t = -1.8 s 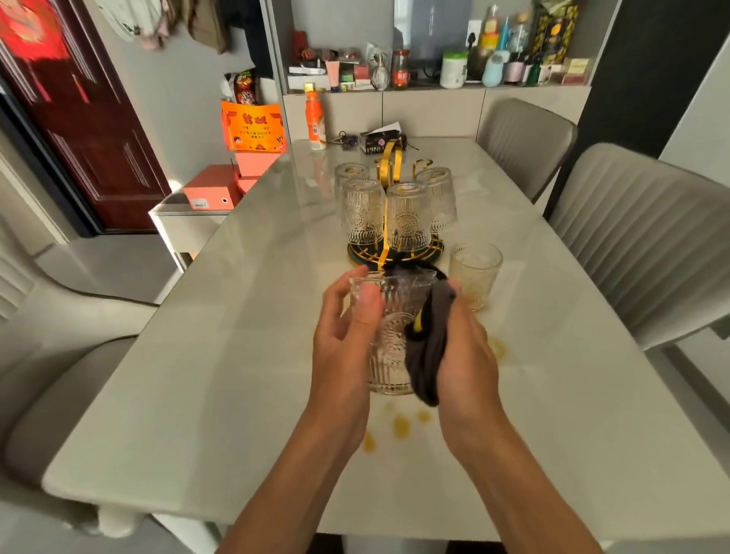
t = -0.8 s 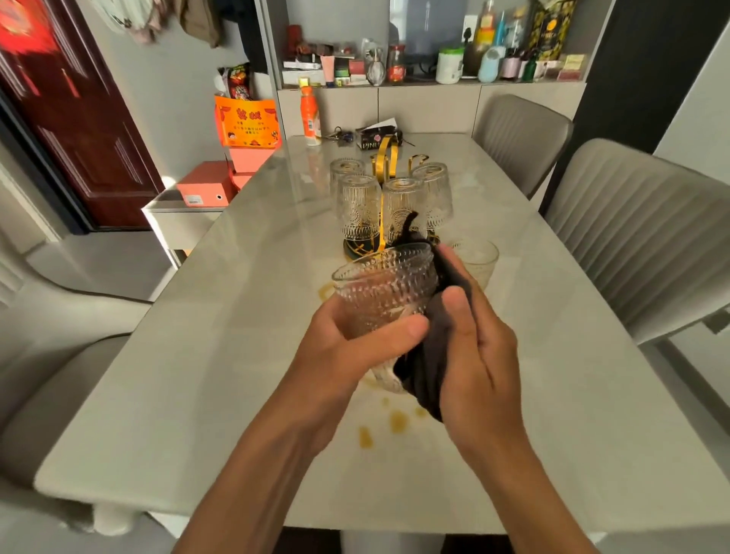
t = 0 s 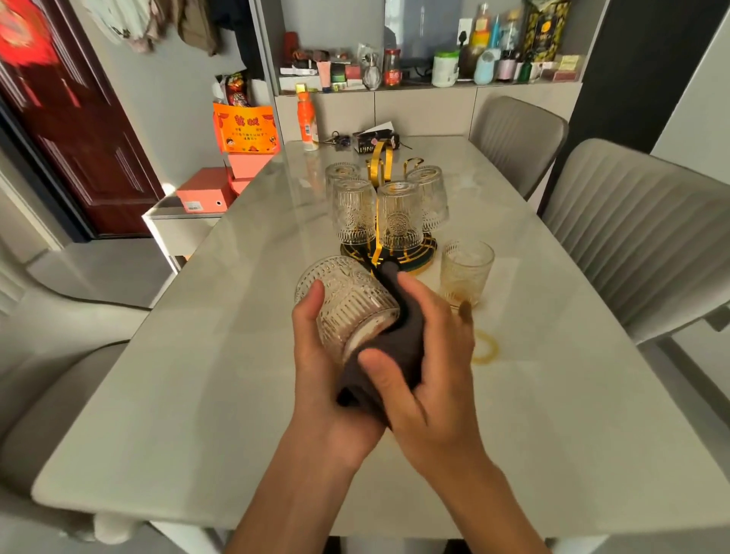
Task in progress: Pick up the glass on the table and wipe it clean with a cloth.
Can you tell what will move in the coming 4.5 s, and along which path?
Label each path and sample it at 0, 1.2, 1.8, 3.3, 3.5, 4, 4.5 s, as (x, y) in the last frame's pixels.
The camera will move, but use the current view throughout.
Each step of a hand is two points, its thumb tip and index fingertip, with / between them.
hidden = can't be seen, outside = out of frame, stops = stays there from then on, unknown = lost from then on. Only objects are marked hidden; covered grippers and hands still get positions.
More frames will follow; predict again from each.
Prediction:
clear embossed drinking glass: (347, 308) (353, 337) (389, 360) (370, 347) (383, 352) (386, 333) (340, 251)
dark grey cloth with yellow lining: (391, 346) (422, 334) (417, 363) (404, 335) (407, 356) (419, 323) (441, 308)
left hand: (323, 279)/(403, 293) (367, 319)/(382, 304) (425, 404)/(400, 312) (344, 288)/(360, 300) (352, 301)/(369, 315) (355, 285)/(381, 313) (311, 224)/(338, 235)
right hand: (376, 331)/(399, 271) (453, 275)/(404, 307) (403, 361)/(382, 347) (396, 324)/(388, 300) (396, 336)/(390, 323) (411, 310)/(402, 288) (465, 283)/(441, 274)

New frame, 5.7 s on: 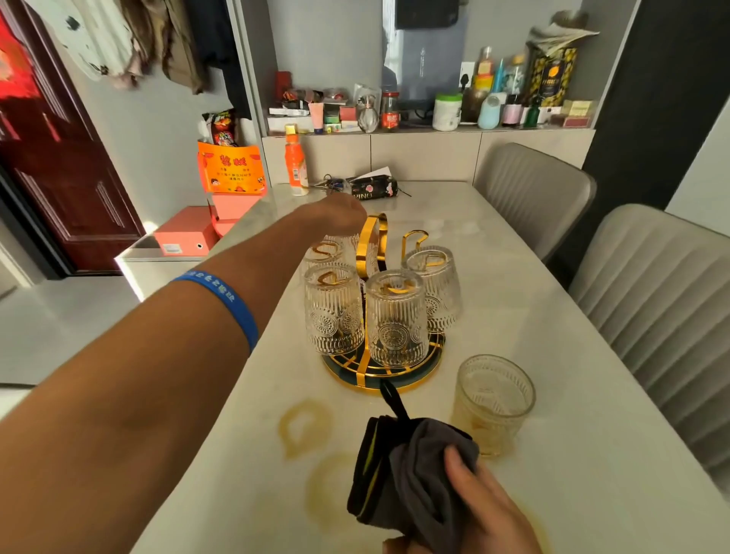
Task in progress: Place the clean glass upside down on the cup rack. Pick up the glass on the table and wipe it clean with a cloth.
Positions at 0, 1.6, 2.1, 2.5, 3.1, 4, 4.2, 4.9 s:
clear embossed drinking glass: (492, 404) (457, 439) outside outside outside outside outside outside
dark grey cloth with yellow lining: (411, 477) outside outside outside outside outside outside outside
left hand: (368, 227)/(365, 225) (516, 499)/(457, 411) outside/(391, 503) outside outside (342, 494)/(369, 524) (360, 533)/(371, 547) (346, 500)/(363, 518)
right hand: (439, 458)/(402, 431) outside/(680, 518) outside/(486, 524) outside outside outside outside outside

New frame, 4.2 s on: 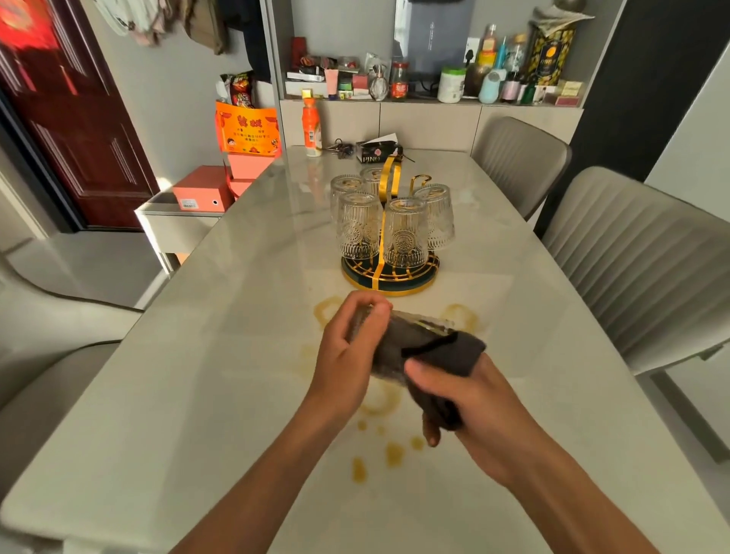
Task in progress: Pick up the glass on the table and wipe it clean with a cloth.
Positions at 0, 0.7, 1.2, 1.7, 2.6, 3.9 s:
clear embossed drinking glass: (405, 343) (403, 335) (398, 325) stops
dark grey cloth with yellow lining: (431, 359) (425, 351) (400, 346) (421, 345) (390, 344) (393, 348)
left hand: (390, 305)/(395, 313) (382, 293)/(391, 302) (378, 286)/(386, 307) (373, 301)/(384, 299) (365, 298)/(387, 322) (349, 289)/(371, 303)
right hand: (394, 376)/(385, 345) (389, 368)/(381, 348) (381, 377)/(376, 351) (387, 354)/(383, 331) (371, 374)/(368, 349) (374, 378)/(373, 355)

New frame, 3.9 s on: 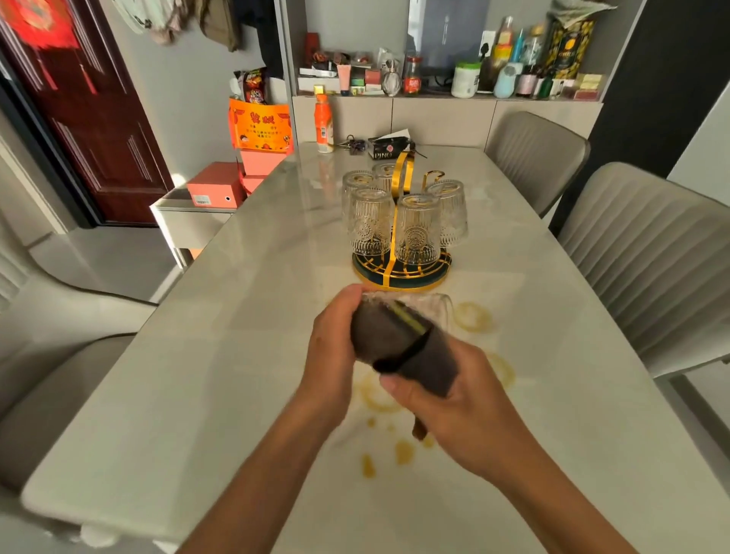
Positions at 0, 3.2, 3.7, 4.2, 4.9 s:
clear embossed drinking glass: (405, 326) hidden hidden (413, 313) (426, 347)
dark grey cloth with yellow lining: (405, 345) hidden hidden (433, 341) (461, 329)

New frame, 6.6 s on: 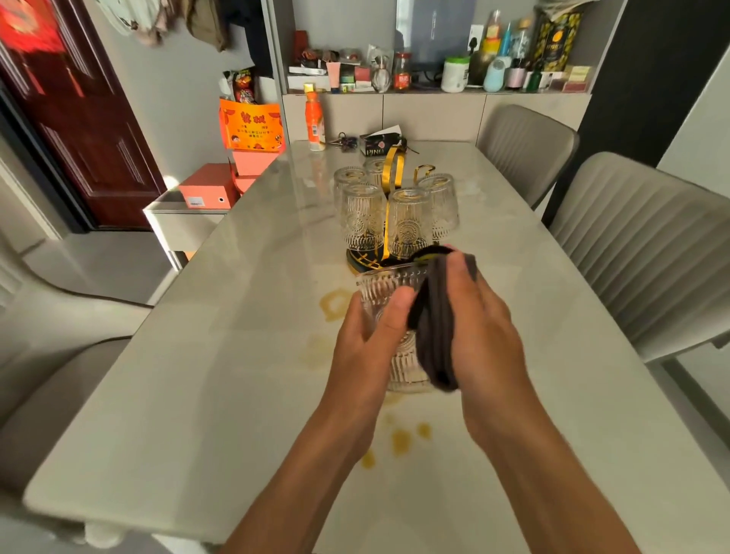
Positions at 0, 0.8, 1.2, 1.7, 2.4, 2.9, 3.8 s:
clear embossed drinking glass: (399, 327) (377, 303) (372, 307) (370, 335) (403, 346) (400, 361) (397, 344)
dark grey cloth with yellow lining: (437, 320) (404, 345) (413, 349) (438, 339) (420, 400) (443, 349) (425, 379)
left hand: (409, 288)/(411, 283) (405, 293)/(408, 287) (403, 311)/(431, 302) (391, 323)/(418, 313) (381, 320)/(376, 304) (383, 308)/(394, 333) (365, 308)/(374, 296)
right hand: (446, 256)/(421, 252) (415, 298)/(419, 261) (427, 323)/(443, 276) (444, 293)/(411, 305) (409, 348)/(393, 345) (427, 334)/(418, 317) (416, 328)/(405, 324)

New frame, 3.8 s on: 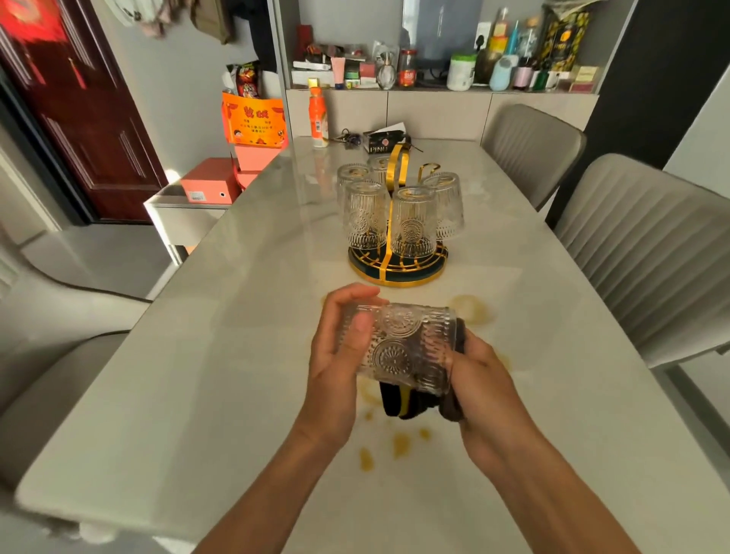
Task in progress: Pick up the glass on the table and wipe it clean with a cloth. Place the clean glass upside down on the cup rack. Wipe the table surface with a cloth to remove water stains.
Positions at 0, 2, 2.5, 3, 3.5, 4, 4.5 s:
clear embossed drinking glass: (399, 346) (440, 139) (426, 170) stops
dark grey cloth with yellow lining: (428, 383) hidden hidden (564, 311) (468, 307) (468, 296) (352, 293)
left hand: (367, 309)/(377, 297) (471, 117)/(450, 106) (457, 165)/(444, 151) (462, 154)/(464, 140) (311, 315)/(309, 304) (296, 306)/(306, 305) (281, 302)/(287, 283)

